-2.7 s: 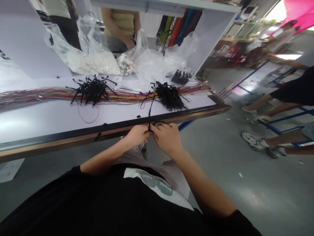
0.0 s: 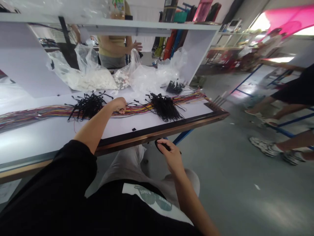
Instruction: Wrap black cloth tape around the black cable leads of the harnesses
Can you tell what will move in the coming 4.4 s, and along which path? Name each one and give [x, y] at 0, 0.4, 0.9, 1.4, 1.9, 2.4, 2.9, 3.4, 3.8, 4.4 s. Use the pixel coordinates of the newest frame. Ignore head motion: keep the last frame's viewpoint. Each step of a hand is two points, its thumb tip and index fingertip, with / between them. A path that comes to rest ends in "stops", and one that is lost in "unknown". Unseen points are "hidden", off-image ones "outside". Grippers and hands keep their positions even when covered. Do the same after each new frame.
black cloth tape roll: [161, 146] [151, 143] [152, 143] [152, 140] [151, 142] [155, 140] [155, 141] [154, 141] [145, 127] [143, 149]
black cable lead: [129, 104] [108, 97] [125, 90] [142, 136] [140, 138] [146, 134] [147, 136] [147, 136] [140, 142] [143, 139]
left hand: [127, 108]/[128, 110] [114, 103]/[113, 107] [122, 98]/[124, 99] [142, 138]/[145, 137] [144, 139]/[143, 141] [143, 134]/[145, 132] [145, 138]/[145, 138] [144, 136]/[144, 139] [144, 140]/[138, 143] [141, 145]/[138, 143]
right hand: [158, 144]/[157, 142] [148, 140]/[146, 138] [152, 139]/[148, 136] [150, 145]/[155, 134] [148, 146]/[148, 134] [153, 137]/[148, 136] [149, 137]/[147, 143] [148, 138]/[147, 136] [148, 138]/[138, 131] [144, 138]/[140, 138]

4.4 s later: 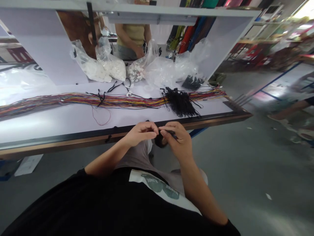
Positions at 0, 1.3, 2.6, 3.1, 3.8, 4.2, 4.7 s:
black cloth tape roll: [160, 140] [161, 123] [152, 122] [161, 141] [152, 126] [168, 138] [156, 126]
black cable lead: [161, 130] [160, 131] [171, 136] [173, 133] [181, 134] [179, 136] [179, 141]
left hand: [160, 135]/[156, 134] [158, 133]/[157, 134] [163, 129]/[161, 130] [160, 133]/[158, 133] [161, 136]/[160, 131] [162, 135]/[160, 134] [160, 124]/[162, 134]
right hand: [161, 130]/[157, 129] [162, 131]/[162, 133] [163, 132]/[163, 137] [167, 131]/[167, 135] [171, 130]/[171, 134] [170, 133]/[170, 137] [165, 135]/[165, 139]

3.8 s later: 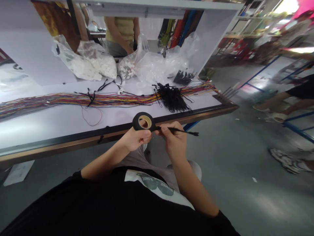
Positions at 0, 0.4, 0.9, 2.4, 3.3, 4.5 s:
black cloth tape roll: [143, 123] [160, 134] [147, 122] [154, 140] [153, 122] [162, 149]
black cable lead: [172, 129] [171, 131] [171, 136] [180, 137] [182, 137] [182, 133]
left hand: [152, 132]/[152, 128] [154, 132]/[153, 131] [151, 120]/[155, 130] [158, 133]/[155, 133] [153, 133]/[153, 133] [157, 156]/[159, 139]
right hand: [162, 125]/[163, 130] [162, 129]/[162, 132] [156, 131]/[157, 135] [161, 129]/[163, 136] stops

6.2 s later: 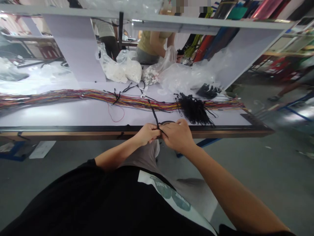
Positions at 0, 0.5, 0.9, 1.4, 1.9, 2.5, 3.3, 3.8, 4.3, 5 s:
black cloth tape roll: [168, 125] [159, 126] [152, 127] [165, 119] [178, 132] [178, 127] [190, 140] [187, 140] [182, 135] [168, 130]
black cable lead: [156, 119] [149, 125] [149, 116] [128, 96] hidden hidden hidden hidden hidden hidden
black cable lead: [154, 100] [154, 100] [154, 100] [154, 100] [158, 100] [170, 111] [178, 131] [179, 133] [176, 135] [179, 138]
left hand: [159, 133]/[157, 135] [150, 138]/[146, 139] [144, 133]/[139, 137] [128, 102]/[124, 106] [152, 99]/[152, 100] [171, 121]/[172, 121] [176, 133]/[177, 131] [172, 135]/[177, 132] [176, 136]/[177, 137] [179, 135]/[175, 137]
right hand: [163, 132]/[160, 129] [174, 117]/[172, 116] [148, 118]/[149, 126] [167, 108]/[163, 112] [179, 121]/[175, 124] [180, 130]/[180, 119] [184, 136]/[180, 135] [180, 135]/[177, 137] [178, 137]/[175, 131] [183, 139]/[178, 135]

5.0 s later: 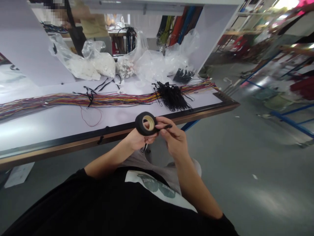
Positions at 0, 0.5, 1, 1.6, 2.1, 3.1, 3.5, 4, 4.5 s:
black cloth tape roll: [146, 123] [154, 121] [154, 119] [153, 117] [153, 126] [152, 146] [152, 120] [147, 133] [152, 118]
black cable lead: [157, 130] [158, 127] [166, 125] [165, 128] [167, 127] [169, 130] [165, 129] [168, 127] [170, 130]
right hand: [161, 131]/[156, 127] [159, 125]/[157, 127] [163, 122]/[163, 129] [159, 125]/[159, 128] [160, 124]/[162, 130] [158, 125]/[162, 131] [154, 128]/[155, 129] [158, 125]/[160, 130] [157, 127]/[158, 129]

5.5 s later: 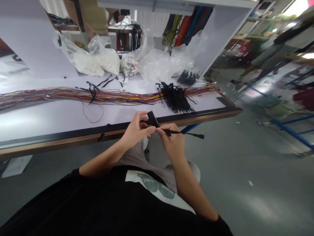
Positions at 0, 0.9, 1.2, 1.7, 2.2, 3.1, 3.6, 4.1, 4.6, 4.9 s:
black cloth tape roll: [153, 120] [156, 137] [155, 122] [150, 120] [163, 145] [158, 130] [156, 129] [153, 124] hidden hidden
black cable lead: [173, 132] [179, 132] [180, 137] [182, 138] [184, 132] [161, 115] [150, 113] [137, 118] [138, 115] [141, 122]
left hand: [156, 127]/[152, 121] [157, 139]/[154, 132] [154, 131]/[153, 132] [155, 122]/[154, 128] [159, 155]/[159, 138] [152, 124]/[150, 128] [150, 133]/[148, 133] [147, 134]/[141, 138] [142, 131]/[140, 133] [143, 138]/[140, 142]
right hand: [157, 128]/[159, 131] [161, 129]/[163, 133] [157, 129]/[158, 132] [159, 130]/[160, 134] [163, 127]/[165, 132] [153, 132]/[152, 125] [152, 131]/[151, 128] [147, 132]/[143, 126] [144, 129]/[142, 127] [158, 114]/[156, 115]

